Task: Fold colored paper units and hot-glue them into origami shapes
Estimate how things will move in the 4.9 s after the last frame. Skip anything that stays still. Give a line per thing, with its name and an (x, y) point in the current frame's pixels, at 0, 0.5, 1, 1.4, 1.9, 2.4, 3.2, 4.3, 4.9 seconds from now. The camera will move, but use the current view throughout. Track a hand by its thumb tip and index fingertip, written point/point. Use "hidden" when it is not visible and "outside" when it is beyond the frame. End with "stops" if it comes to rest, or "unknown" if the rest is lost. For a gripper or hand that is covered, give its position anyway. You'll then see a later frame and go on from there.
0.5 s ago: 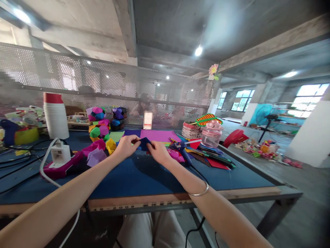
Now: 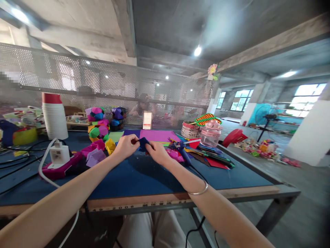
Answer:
dark blue folded paper piece: (143, 143) (144, 144) (142, 144) (146, 143) (146, 143) (145, 151) (151, 147) (154, 144) (153, 144)
left hand: (139, 143)/(139, 144) (139, 144)/(139, 146) (140, 147)/(140, 147) (130, 133)/(133, 133) (126, 132)/(128, 134) (138, 135)/(136, 135) (142, 145)/(140, 146) (145, 144)/(144, 144) (143, 145)/(140, 145)
right hand: (146, 145)/(147, 151) (148, 145)/(149, 152) (144, 145)/(145, 152) (150, 140)/(149, 146) (149, 141)/(149, 146) (146, 149)/(146, 151) (145, 146)/(144, 148) (144, 142)/(145, 139) (143, 143)/(144, 140)

